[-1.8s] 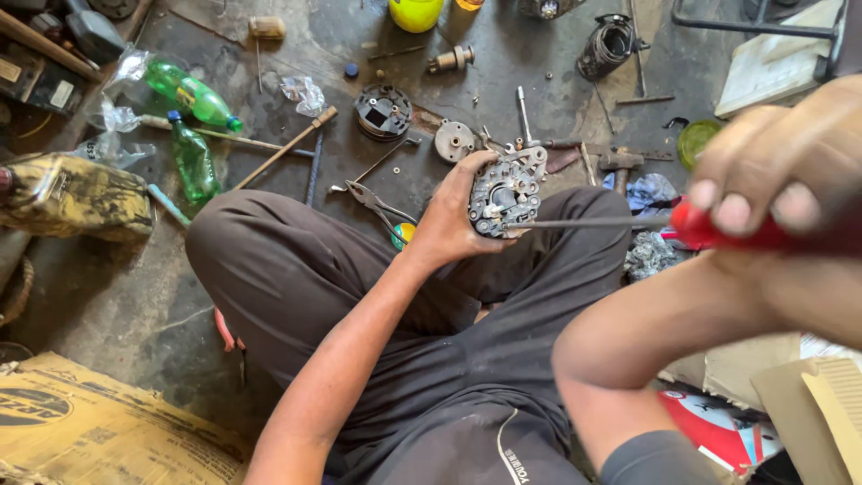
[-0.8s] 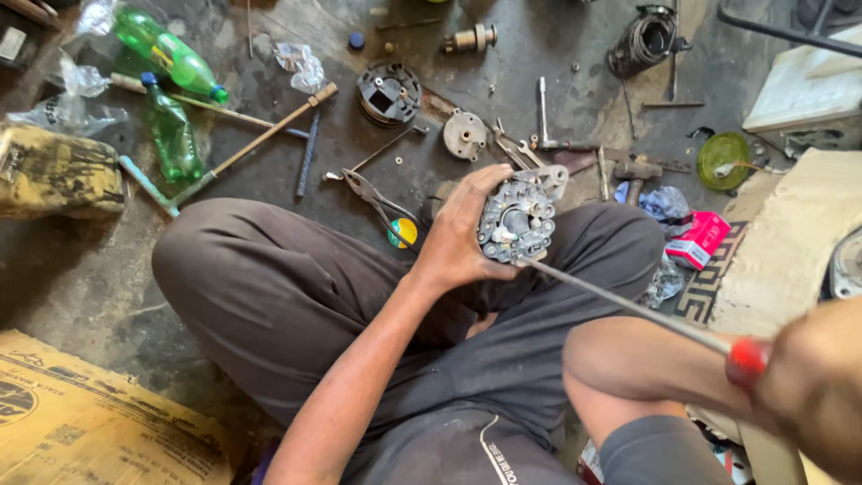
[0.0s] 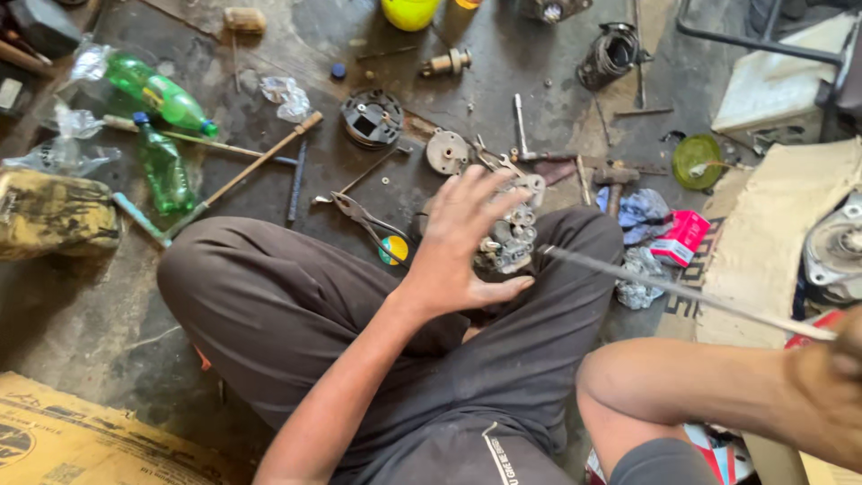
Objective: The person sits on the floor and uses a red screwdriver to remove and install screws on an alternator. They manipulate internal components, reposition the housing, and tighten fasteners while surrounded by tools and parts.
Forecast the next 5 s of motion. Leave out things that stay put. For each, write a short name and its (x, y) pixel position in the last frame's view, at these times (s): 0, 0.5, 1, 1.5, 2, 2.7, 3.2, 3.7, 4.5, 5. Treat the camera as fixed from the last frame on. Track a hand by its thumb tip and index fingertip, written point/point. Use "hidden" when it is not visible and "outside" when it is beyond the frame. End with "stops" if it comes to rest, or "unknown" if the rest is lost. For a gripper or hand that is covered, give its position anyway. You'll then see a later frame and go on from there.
red-handled screwdriver: (711, 315) (722, 303) (722, 312) (730, 304) (732, 356) (716, 352) (627, 226) (573, 149) (581, 125) (581, 125)
silver alternator: (509, 229) (491, 221) (490, 224) (504, 234) (501, 238) (501, 238) (499, 230) (490, 234) (471, 232) (460, 223)
left hand: (524, 282)/(518, 197) (536, 269)/(533, 245) (532, 266)/(536, 248) (522, 276)/(519, 210) (515, 277)/(513, 214) (513, 276)/(508, 214) (508, 271)/(506, 205) (492, 272)/(498, 212) (486, 229)/(461, 177) (463, 227)/(442, 175)

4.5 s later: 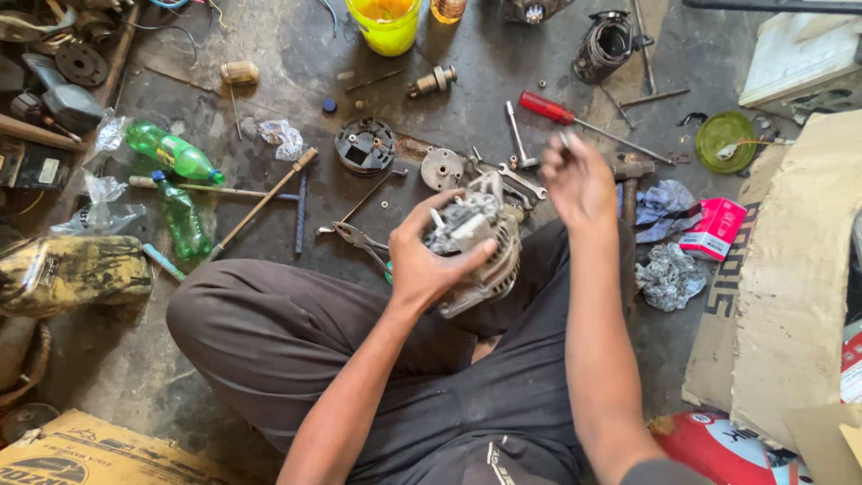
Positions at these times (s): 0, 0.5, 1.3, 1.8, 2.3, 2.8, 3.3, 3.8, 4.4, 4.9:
silver alternator: (475, 247) (465, 238) (469, 229) (461, 229) (465, 228) (468, 227) (465, 228) (469, 234) stops
left hand: (489, 243)/(460, 193) (467, 243)/(442, 192) (493, 280)/(445, 202) (486, 266)/(446, 210) (466, 246)/(433, 208) (474, 247)/(447, 227) (474, 239)/(441, 223) (474, 241)/(444, 214) (368, 213)/(399, 206) (370, 214)/(395, 214)
right hand: (572, 138)/(566, 133) (565, 226)/(553, 223) (512, 230)/(511, 220) (484, 222)/(490, 207) (541, 229)/(532, 224) (488, 228)/(491, 219) (483, 220)/(487, 211) (516, 217)/(517, 207) (430, 276)/(428, 258) (392, 259)/(394, 247)

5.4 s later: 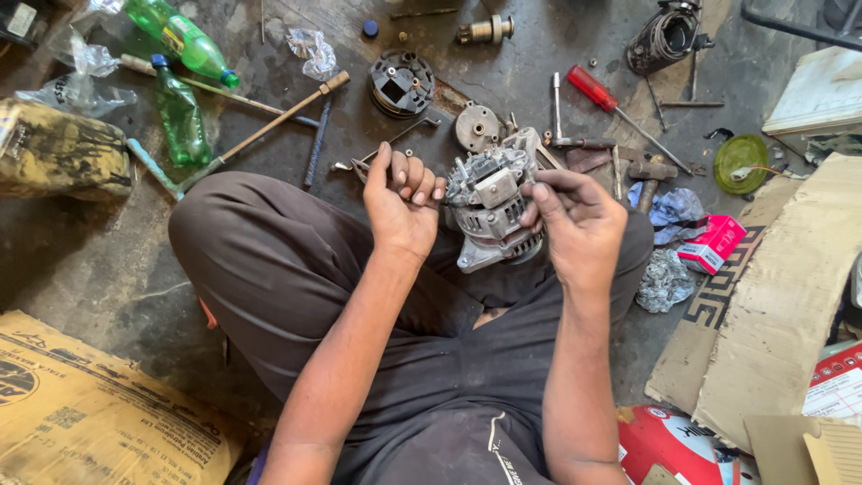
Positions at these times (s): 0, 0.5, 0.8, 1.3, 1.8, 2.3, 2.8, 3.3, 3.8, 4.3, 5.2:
silver alternator: (497, 202) (497, 202) (497, 202) (493, 202) (493, 201) (498, 194) (500, 193) (510, 194) (506, 190) (496, 186) (494, 182)
small metal screw: hidden hidden hidden hidden hidden hidden hidden (441, 240) (503, 223) (493, 200) (489, 195)
left hand: (383, 144)/(395, 183) (385, 145)/(397, 184) (387, 145)/(399, 186) (390, 143)/(403, 182) (405, 150)/(416, 166) (478, 203)/(464, 167) (476, 205)/(461, 176) (398, 178)/(468, 175) (471, 210)/(462, 174) (497, 200)/(481, 168) (504, 197)/(488, 166)
right hand: (538, 189)/(542, 169) (521, 179)/(526, 166) (524, 179)/(537, 171) (524, 166)/(536, 171) (532, 164)/(543, 166) (537, 167)/(543, 163) (534, 172)/(543, 164) (454, 259)/(457, 239) (495, 226)/(504, 213) (505, 207)/(502, 187) (502, 205)/(496, 185)

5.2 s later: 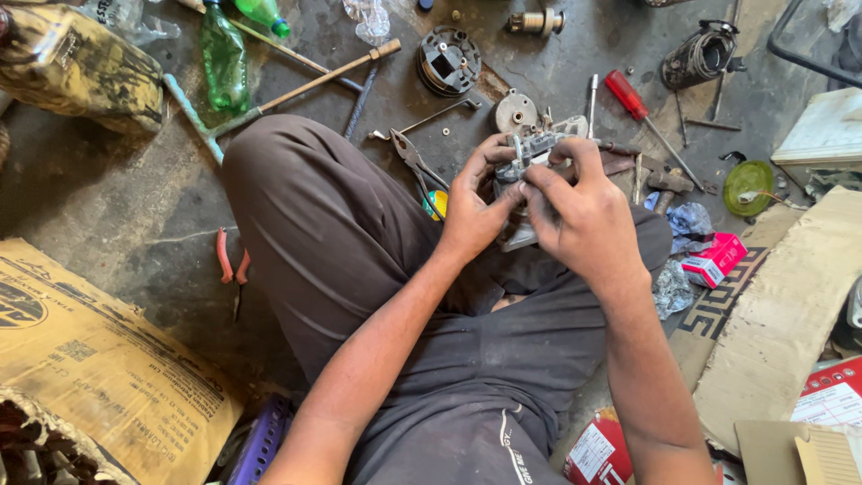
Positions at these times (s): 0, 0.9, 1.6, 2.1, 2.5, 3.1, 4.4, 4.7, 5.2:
red-handled screwdriver: (649, 123) (649, 123) (649, 123) (649, 123) (624, 122) (797, 373) (632, 347) (622, 336) (609, 304)
silver alternator: (532, 168) (521, 163) (514, 167) (526, 187) (526, 190) (532, 182) (526, 174) (523, 169) (515, 164)
left hand: (528, 188)/(516, 156) (495, 180)/(488, 144) (494, 179)/(487, 141) (498, 186)/(484, 162) (498, 187)/(489, 170) (505, 176)/(503, 161) (496, 172)/(490, 151) (492, 166)/(486, 146) (483, 160)/(479, 142)
right hand: (533, 193)/(532, 171) (497, 183)/(512, 167) (508, 192)/(507, 163) (631, 115)/(655, 89) (599, 119)/(621, 90) (798, 356)/outside (606, 352)/(651, 341) (585, 336)/(634, 327) (607, 374)/(681, 367)

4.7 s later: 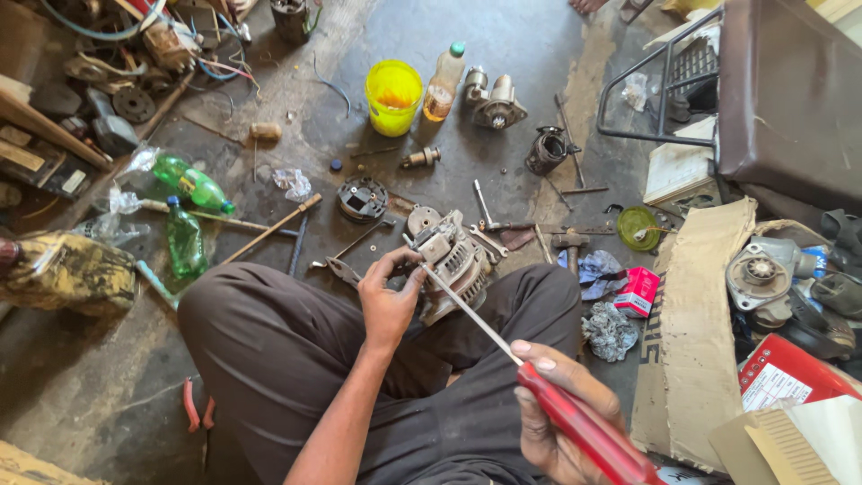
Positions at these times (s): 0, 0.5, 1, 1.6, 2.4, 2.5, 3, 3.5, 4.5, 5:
red-handled screwdriver: (520, 362) (508, 342) (497, 339) (507, 342) (517, 339) (514, 327) (493, 333) (481, 332) (498, 329) (507, 327)
right hand: (524, 385)/(552, 361) (559, 418)/(601, 385) (532, 381)/(562, 360) (519, 393)/(556, 358) (549, 384)/(581, 360) (558, 389)/(583, 360) (548, 391)/(553, 365) (548, 386)/(555, 361) (559, 381)/(571, 344) (548, 367)/(569, 340)

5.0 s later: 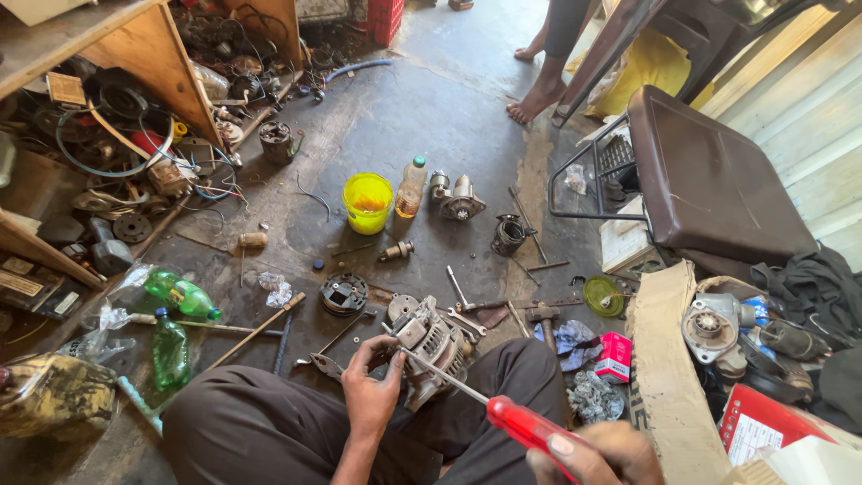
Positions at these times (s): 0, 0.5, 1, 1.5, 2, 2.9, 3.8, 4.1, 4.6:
red-handled screwdriver: (488, 403) (480, 398) (483, 402) (477, 404) (479, 397) (460, 396) (440, 381) (469, 381) (463, 391)
right hand: (538, 445)/(554, 413) (544, 435)/(560, 414) (545, 445)/(548, 409) (544, 457)/(534, 413) (536, 454)/(547, 420) outside/(534, 477) (551, 472)/(508, 476) (578, 439)/(520, 419) (563, 468)/(513, 447)

